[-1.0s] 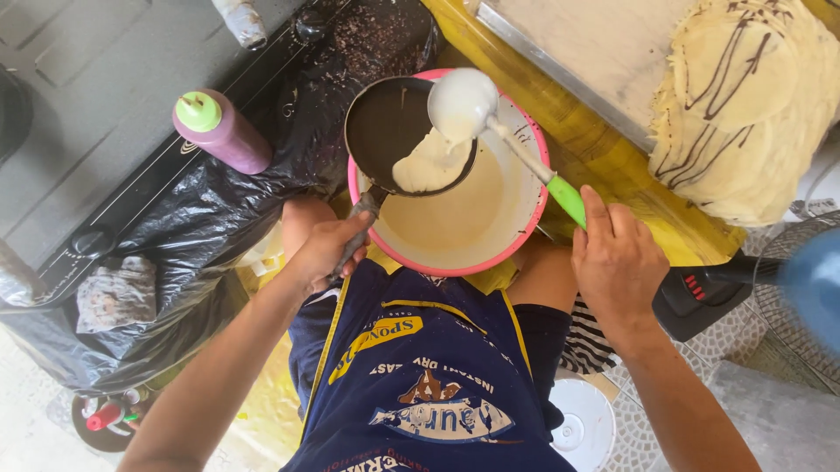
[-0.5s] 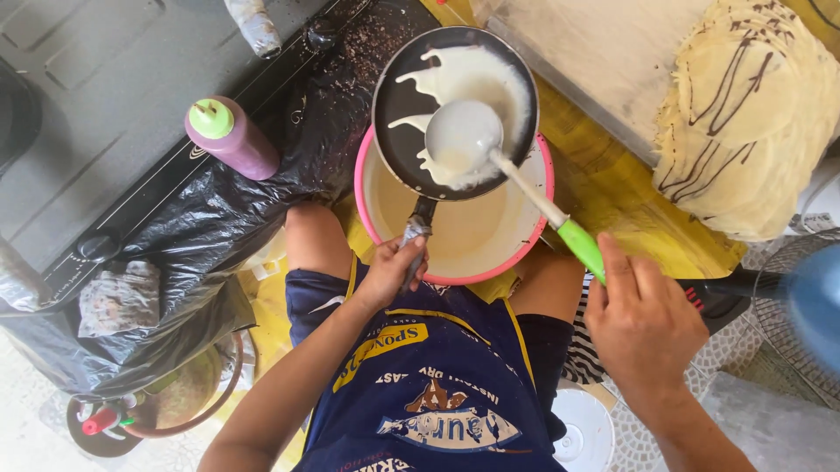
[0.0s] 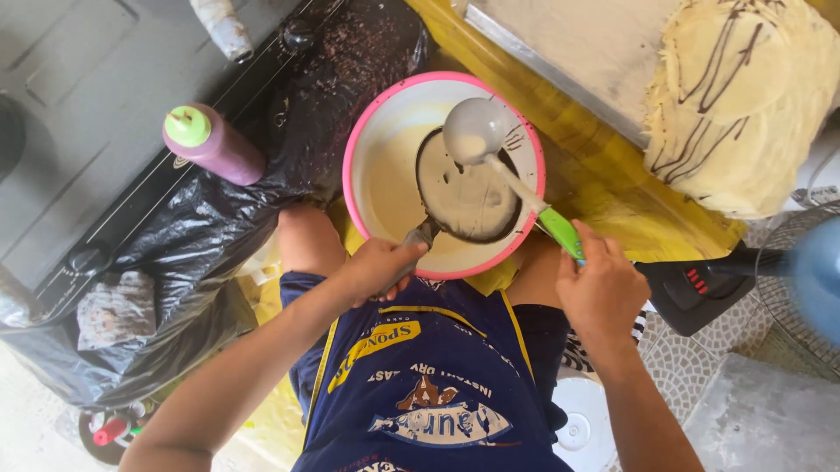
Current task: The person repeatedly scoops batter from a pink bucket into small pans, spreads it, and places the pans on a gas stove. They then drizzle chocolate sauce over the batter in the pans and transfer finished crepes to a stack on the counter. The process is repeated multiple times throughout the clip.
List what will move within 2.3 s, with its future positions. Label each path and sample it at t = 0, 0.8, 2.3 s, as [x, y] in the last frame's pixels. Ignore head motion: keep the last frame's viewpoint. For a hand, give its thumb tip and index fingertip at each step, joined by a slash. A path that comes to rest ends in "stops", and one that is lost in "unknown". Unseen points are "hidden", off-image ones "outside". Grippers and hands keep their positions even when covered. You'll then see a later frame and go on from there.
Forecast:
small black frying pan: [469, 185] [489, 162] [444, 182]
ladle with green handle: [514, 181] [522, 199] [482, 238]
left hand: [421, 247]/[409, 274] [429, 258]/[412, 287] [380, 245]/[359, 250]
right hand: [569, 253]/[577, 227] [595, 279]/[597, 249] [506, 254]/[515, 234]

